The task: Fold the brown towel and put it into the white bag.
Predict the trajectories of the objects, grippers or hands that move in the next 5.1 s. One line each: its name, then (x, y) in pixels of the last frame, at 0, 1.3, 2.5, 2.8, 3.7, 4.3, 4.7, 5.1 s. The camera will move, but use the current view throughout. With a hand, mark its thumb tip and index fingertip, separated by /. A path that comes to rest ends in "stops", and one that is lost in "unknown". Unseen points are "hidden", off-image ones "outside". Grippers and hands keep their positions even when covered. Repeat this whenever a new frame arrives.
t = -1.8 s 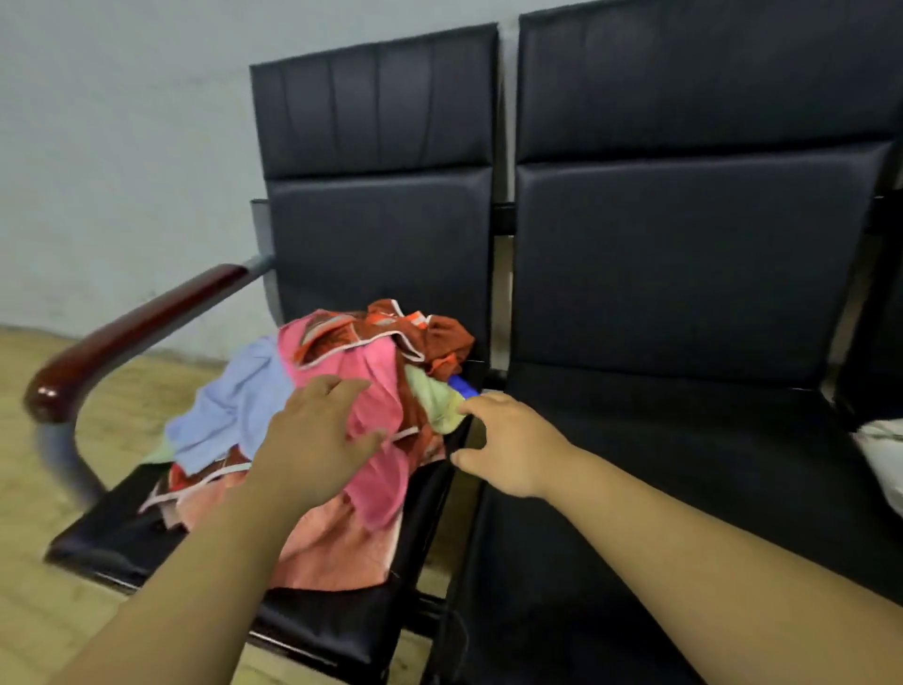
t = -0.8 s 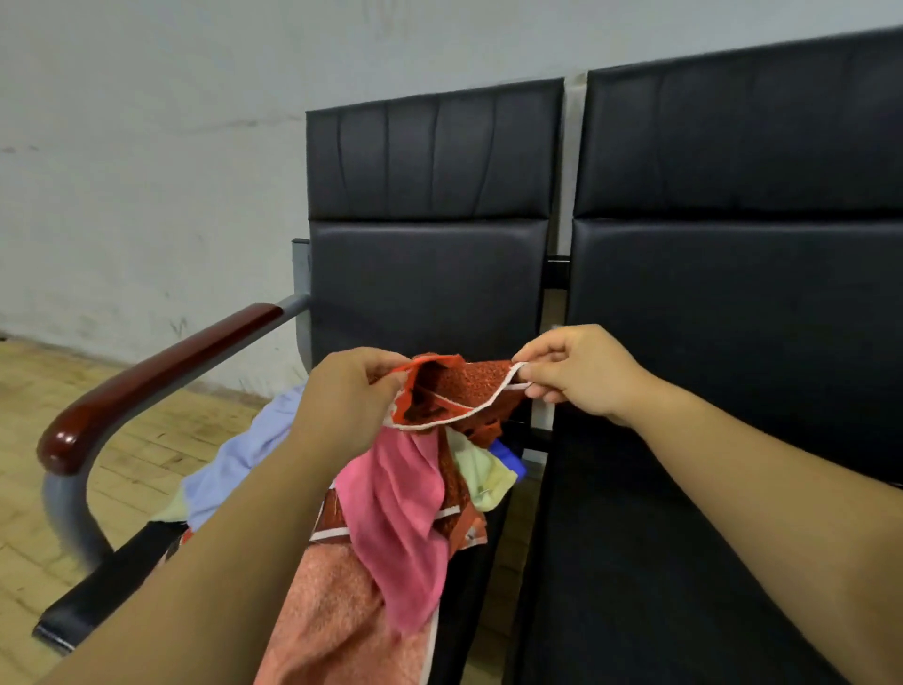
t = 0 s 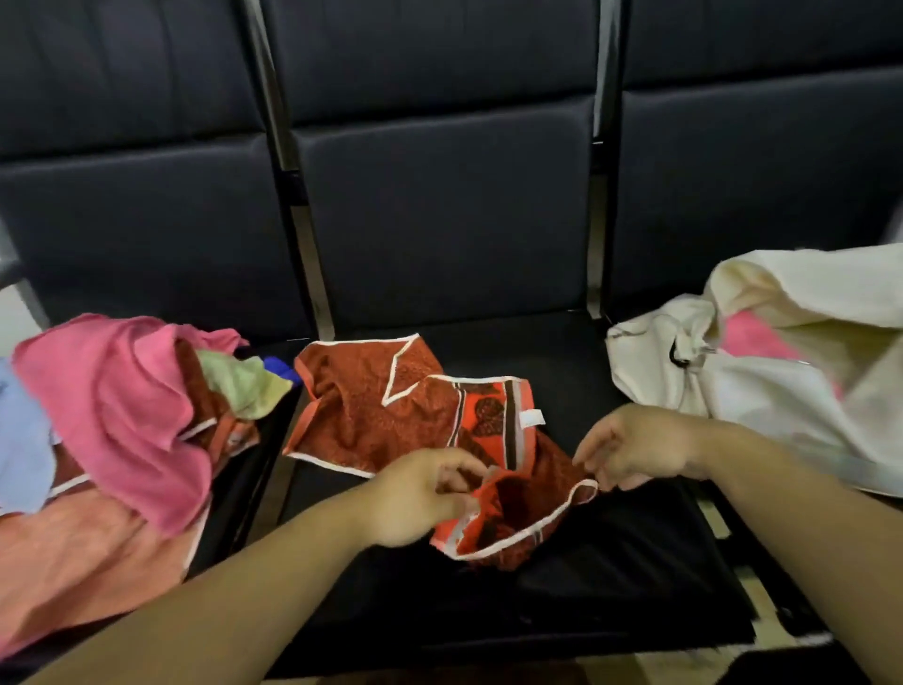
brown towel with orange leaf border: (444, 431) (455, 445) (458, 357) (527, 313) (523, 290) (579, 314) (596, 305) (623, 298)
left hand: (475, 502)/(489, 481) (431, 414)/(446, 404) (308, 94)/(337, 11) (350, 160)/(236, 125) (389, 114)/(421, 46) (387, 177)/(481, 118) (457, 77)/outside (430, 141)/(476, 65)
right hand: (605, 490)/(581, 475) (542, 438)/(532, 434) (588, 157)/(557, 115) outside (594, 96)/(483, 16) (643, 40)/outside (691, 180)/(614, 141) (681, 54)/outside

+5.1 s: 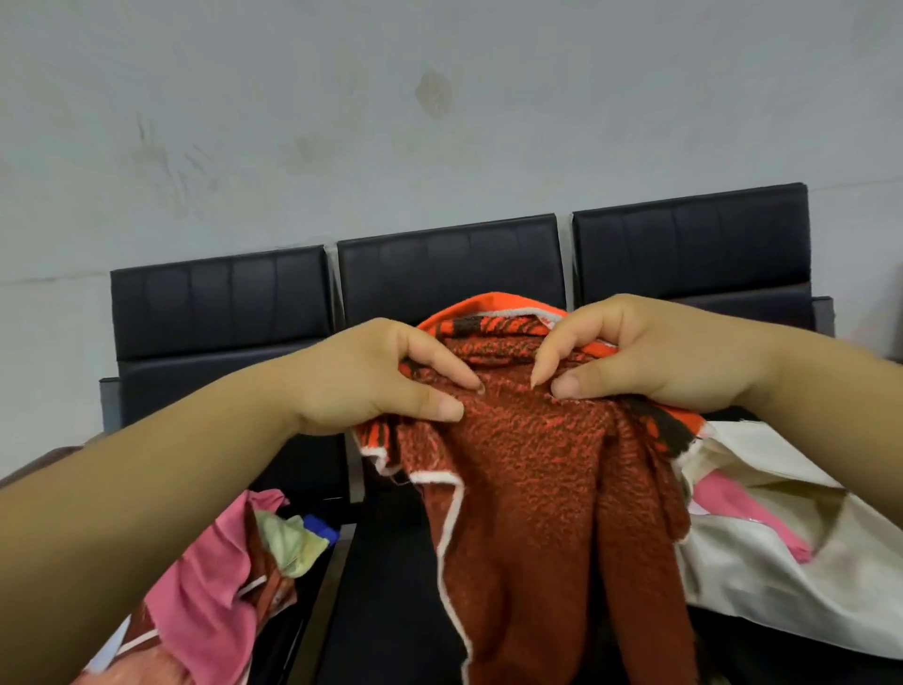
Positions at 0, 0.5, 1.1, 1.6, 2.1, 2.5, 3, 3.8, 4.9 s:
brown towel with orange leaf border: (543, 494) (512, 524) (436, 394) (457, 457) (484, 578) (484, 644) (489, 644) (490, 634) (473, 609)
left hand: (460, 422)/(478, 391) (405, 494)/(460, 464) (378, 322)/(410, 298) (389, 494)/(430, 480) (443, 593)/(452, 562) (421, 655)/(437, 633) (393, 594)/(401, 591) (385, 538)/(391, 530) (380, 520)/(379, 520)
right hand: (555, 396)/(541, 387) (579, 455)/(523, 433) (486, 312)/(450, 291) (516, 482)/(479, 468) (539, 585)/(521, 557) (546, 646)/(522, 617) (553, 593)/(541, 560) (548, 517)/(549, 505) (526, 499)/(529, 487)

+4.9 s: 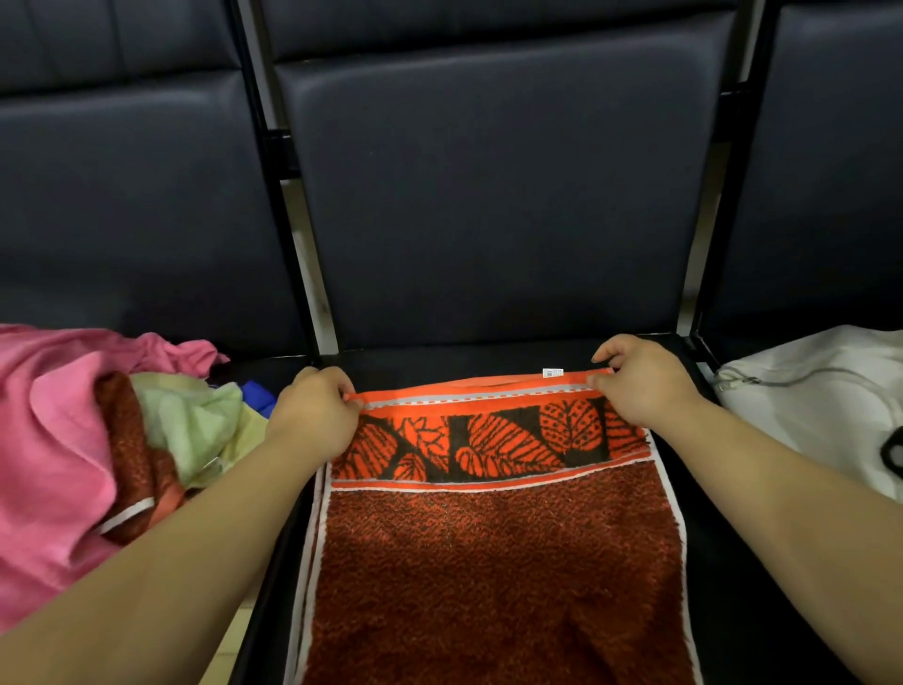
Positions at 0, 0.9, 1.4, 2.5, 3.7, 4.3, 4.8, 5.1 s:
brown towel with orange leaf border: (494, 530) (493, 529) (460, 323) (495, 630) (494, 604) (502, 620) (498, 638) (499, 645)
left hand: (356, 397)/(354, 399) (229, 343)/(242, 337) (139, 83)/(135, 46) (307, 626)/(307, 601) (329, 461)/(335, 446) (370, 592)/(377, 563) outside/(321, 676) (282, 674)/(295, 646)
right hand: (586, 378)/(592, 360) (719, 312)/(724, 282) (771, 37)/(782, 7) (670, 621)/(674, 599) (655, 442)/(652, 433) (643, 599)/(637, 579) outside/(654, 671) outside/(686, 650)

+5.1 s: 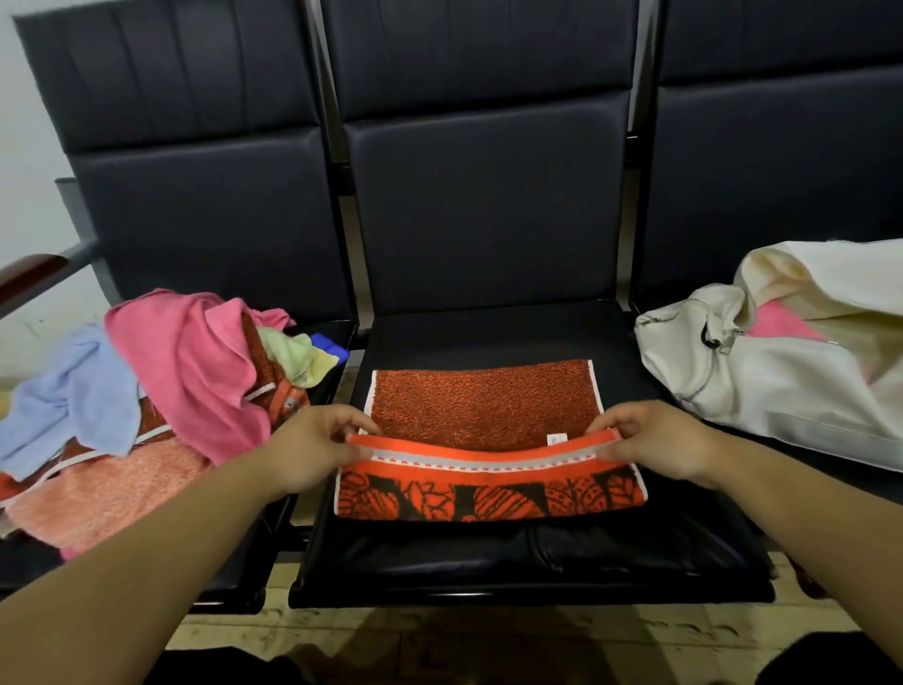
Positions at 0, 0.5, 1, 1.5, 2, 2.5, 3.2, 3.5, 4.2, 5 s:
brown towel with orange leaf border: (487, 445) (484, 412) (485, 418) (490, 414) (490, 403) (495, 417) (482, 443) (503, 458) (496, 438) (493, 443)
left hand: (367, 454)/(375, 439) (368, 366)/(371, 355) (379, 370)/(376, 357) (481, 433)/(475, 390) (489, 446)/(491, 397) (471, 519)/(484, 473) (447, 500)/(464, 496) (434, 445)/(447, 438) (446, 372)/(450, 372) (443, 395)/(438, 368)
right hand: (601, 459)/(590, 442) (584, 347)/(584, 331) (575, 357)/(576, 345) (569, 394)/(561, 370) (555, 481)/(542, 455) (556, 514)/(544, 482) (562, 517)/(543, 492) (567, 454)/(557, 440) (526, 376)/(525, 368) (526, 394)/(534, 380)

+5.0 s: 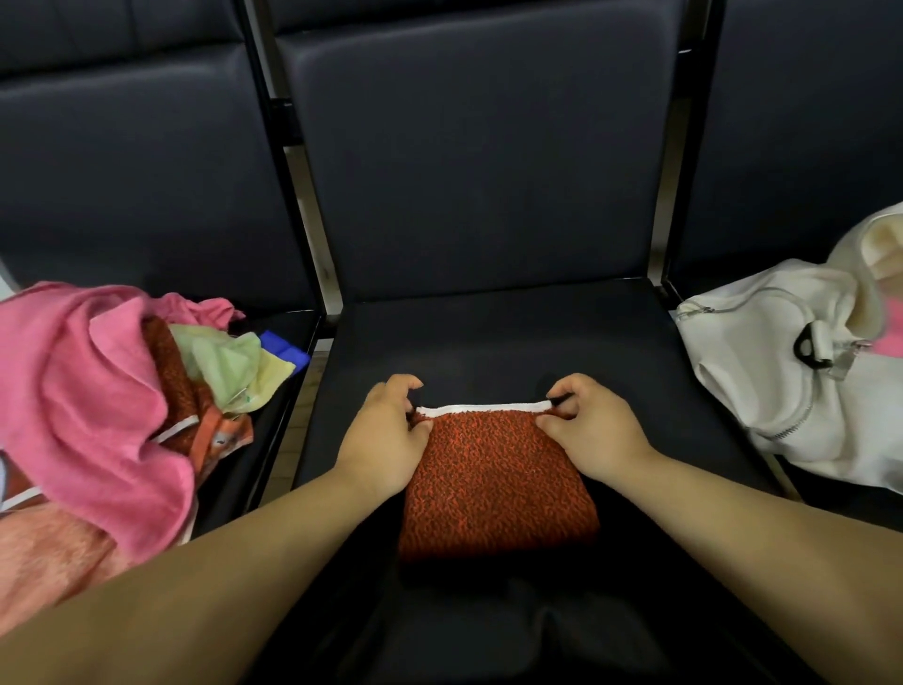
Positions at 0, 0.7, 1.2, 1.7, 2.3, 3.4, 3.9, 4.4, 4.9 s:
brown towel with orange leaf border: (494, 480) (491, 510) (502, 551) (500, 529) (506, 524) (745, 424) outside outside outside
white bag: (807, 360) (807, 360) (807, 360) (807, 360) (807, 360) (807, 360) (807, 360) (860, 420) (865, 420)
left hand: (427, 419)/(421, 381) (451, 583)/(472, 494) (437, 513)/(441, 466) (447, 519)/(454, 484) (452, 491)/(444, 467) (645, 402)/(669, 331) outside outside outside
right hand: (537, 416)/(546, 397) (540, 545)/(517, 494) (558, 557)/(538, 465) (546, 506)/(531, 475) (545, 534)/(506, 486) (755, 458)/(701, 365) outside outside outside

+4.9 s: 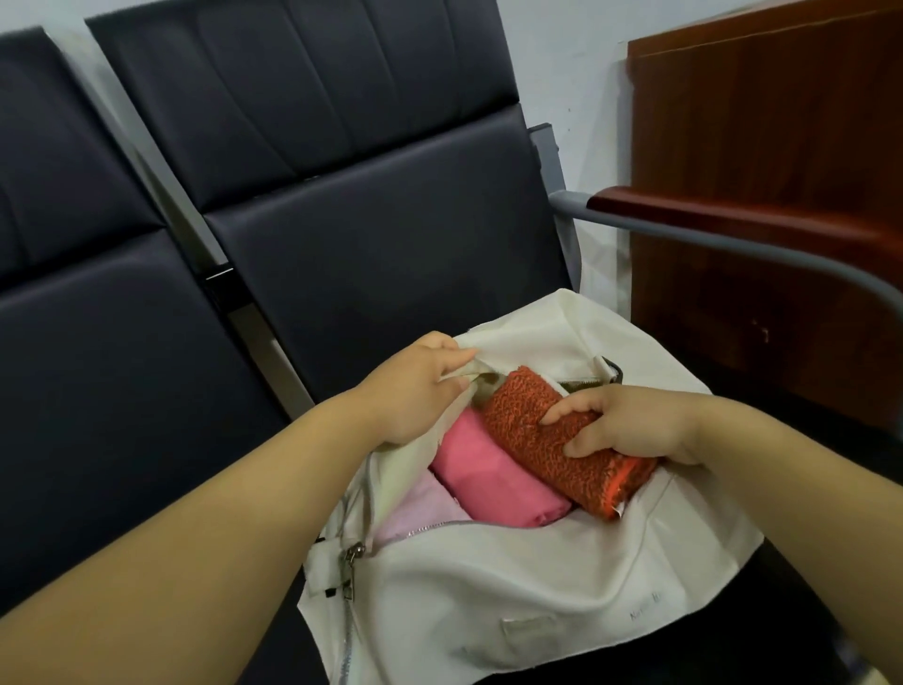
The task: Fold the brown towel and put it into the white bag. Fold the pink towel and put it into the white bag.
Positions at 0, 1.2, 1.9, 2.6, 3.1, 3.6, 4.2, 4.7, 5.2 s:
brown towel with orange leaf border: (562, 441) (531, 427) (508, 418) stops
white bag: (529, 516) (521, 507) (498, 477) stops
left hand: (466, 377)/(474, 352) (473, 387)/(479, 341) (392, 453)/(389, 390) unknown
right hand: (565, 453)/(539, 424) (537, 446)/(517, 404) (452, 517)/(454, 441) outside outside outside outside outside outside

